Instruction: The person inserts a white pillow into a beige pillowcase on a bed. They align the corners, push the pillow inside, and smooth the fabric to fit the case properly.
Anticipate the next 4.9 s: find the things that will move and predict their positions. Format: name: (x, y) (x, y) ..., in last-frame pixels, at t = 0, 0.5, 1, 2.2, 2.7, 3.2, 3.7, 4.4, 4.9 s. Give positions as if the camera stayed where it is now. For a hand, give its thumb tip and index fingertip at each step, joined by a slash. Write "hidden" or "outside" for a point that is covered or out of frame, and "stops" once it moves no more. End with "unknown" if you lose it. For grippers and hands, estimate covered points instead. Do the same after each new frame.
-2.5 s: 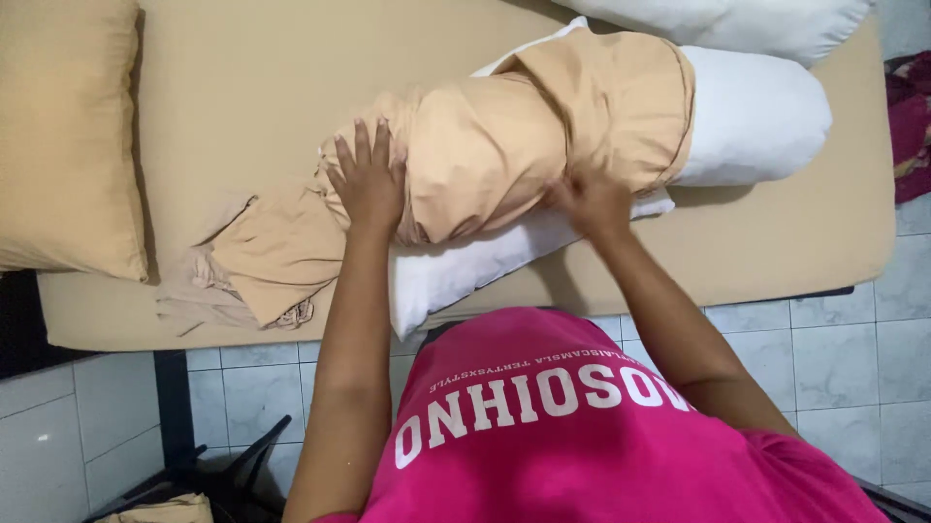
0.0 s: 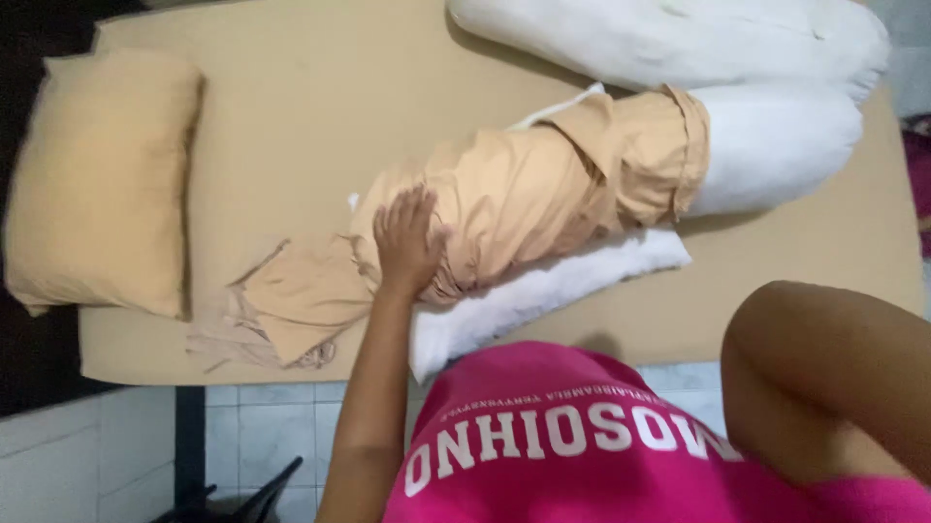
white bolster pillow: (768, 145) (771, 148) (766, 137) (771, 138) (769, 129) (719, 191) (717, 175) (727, 157) (718, 156)
beige bolster pillowcase: (527, 192) (521, 190) (515, 180) (524, 182) (522, 168) (490, 225) (489, 206) (505, 192) (486, 178)
left hand: (450, 228)/(433, 196) (436, 215)/(423, 183) (413, 211)/(391, 182) (494, 261)/(462, 203) (461, 221)/(451, 182) (495, 281)/(455, 219) (490, 240)/(445, 184) (482, 271)/(483, 206) (446, 212)/(456, 183)
right hand: outside (542, 200)/(555, 207) (599, 164)/(616, 158) (551, 231)/(575, 246) (572, 220)/(591, 238) (518, 243)/(535, 249) (609, 190)/(620, 214) (668, 206)/(683, 222) (597, 197)/(612, 216)

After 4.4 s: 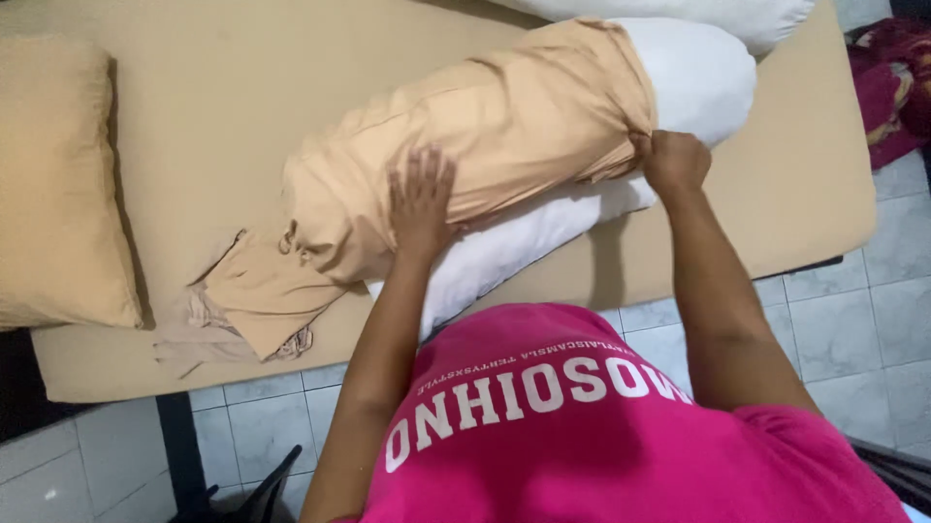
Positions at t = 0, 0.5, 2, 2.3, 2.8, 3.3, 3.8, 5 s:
white bolster pillow: (692, 78) (683, 76) (707, 80) (719, 86) (721, 72) (726, 61) (737, 100) (712, 121)
beige bolster pillowcase: (473, 145) (450, 131) (465, 149) (482, 143) (482, 133) (488, 129) (500, 187) (482, 201)
left hand: (459, 229)/(450, 161) (414, 172)/(419, 140) (418, 168)/(379, 144) (434, 178)/(389, 142) (459, 185)/(405, 125) (441, 170)/(400, 126) (422, 149)/(402, 126) (453, 173)/(424, 144)
right hand: (640, 140)/(657, 155) (565, 137)/(583, 155) (493, 127)/(505, 132) (584, 84)/(586, 82) (537, 171)/(562, 178) (596, 145)/(604, 153) (521, 73)/(516, 47) (557, 169)/(557, 167)

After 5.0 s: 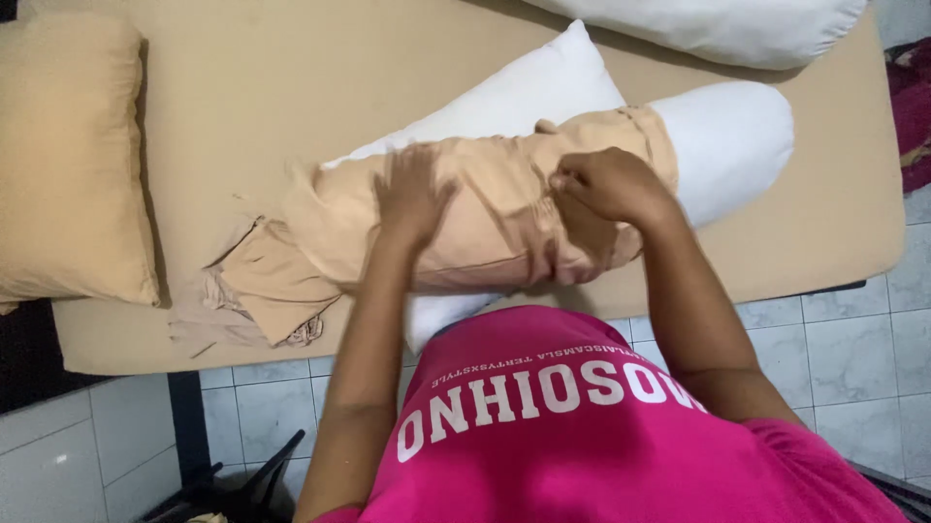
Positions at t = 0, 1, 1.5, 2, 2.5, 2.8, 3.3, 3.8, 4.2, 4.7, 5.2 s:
white bolster pillow: (724, 145) (740, 162) (768, 54) (713, 72) (723, 85) (728, 103) (747, 124) (715, 120) (721, 117) (689, 84) (694, 116)
beige bolster pillowcase: (487, 212) (491, 212) (459, 151) (468, 160) (486, 180) (490, 188) (491, 203) (485, 207) (465, 207) (443, 188) (441, 209)
left hand: (459, 182)/(432, 151) (417, 159)/(396, 149) (414, 134)/(389, 95) (463, 194)/(434, 153) (436, 171)/(402, 142) (432, 169)/(397, 150) (422, 193)/(394, 156) (438, 160)/(415, 120) (437, 143)/(424, 153) (444, 190)/(443, 174) (449, 181)/(444, 158)
right hand: (564, 185)/(564, 182) (579, 156)/(586, 154) (581, 169)/(610, 177) (529, 112)/(539, 97) (663, 118)/(666, 113) (582, 90)/(596, 75) (669, 100)/(674, 108) (570, 135)/(583, 126) (574, 106)/(570, 100) (589, 147)/(593, 105) (503, 184)/(521, 138)

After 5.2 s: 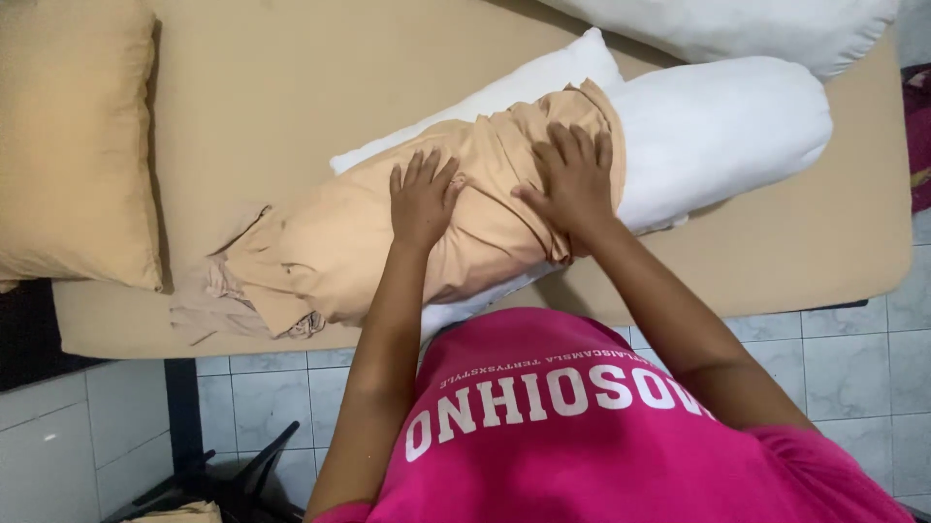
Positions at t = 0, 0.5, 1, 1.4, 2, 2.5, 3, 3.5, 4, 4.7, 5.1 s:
white bolster pillow: (713, 134) (709, 134) (706, 132) (722, 131) (712, 129) (729, 154) (724, 185) (735, 213) (734, 207) (741, 207) (783, 43)
beige bolster pillowcase: (451, 212) (451, 212) (443, 209) (464, 153) (465, 171) (473, 207) (478, 237) (492, 251) (488, 256) (495, 246) (477, 168)
left hand: (461, 185)/(456, 161) (483, 205)/(470, 168) (517, 157)/(515, 154) (405, 172)/(390, 138) (486, 182)/(485, 179) (460, 270)/(464, 269) (415, 194)/(386, 147) (453, 199)/(452, 193) (443, 201)/(443, 200) (404, 199)/(390, 197) (357, 148)/(331, 149)
right hand: (516, 191)/(536, 145) (506, 197)/(512, 166) (515, 157)/(523, 137) (579, 93)/(584, 98) (548, 132)/(558, 136) (488, 168)/(499, 168) (532, 195)/(544, 198) (532, 168)/(535, 176) (500, 180)/(520, 171) (548, 144)/(561, 156) (570, 199)/(596, 183)

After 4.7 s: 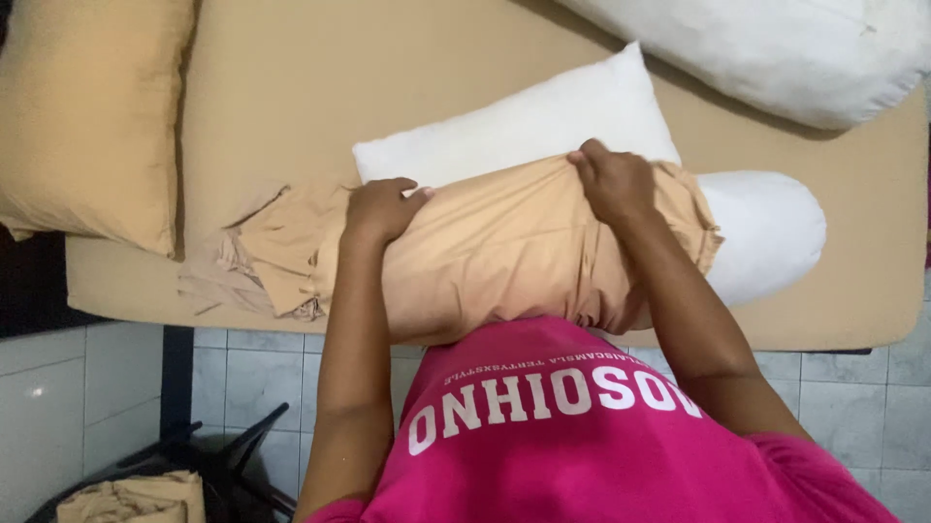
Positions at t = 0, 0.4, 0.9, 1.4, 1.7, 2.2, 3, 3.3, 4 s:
white bolster pillow: (762, 230) (826, 68) (752, 78) (767, 71) (763, 71) (770, 91) (767, 92) (771, 98) (747, 57)
beige bolster pillowcase: (512, 247) (506, 166) (514, 162) (527, 162) (525, 165) (528, 197) (536, 200) (537, 211) (484, 146)
left hand: (426, 192)/(412, 190) (391, 136)/(365, 134) (464, 171)/(450, 145) (500, 182)/(474, 140) (506, 199)/(481, 155) (487, 196)/(462, 161) (509, 235)/(492, 190) (464, 197)/(437, 161) (433, 111)/(382, 66)
right hand: (574, 151)/(586, 164) (596, 206)/(622, 193) (532, 173)/(562, 161) (595, 126)/(601, 111) (517, 130)/(509, 128) (553, 157)/(568, 160) (559, 118)/(565, 120) (553, 146)/(571, 124) (586, 127)/(596, 132)

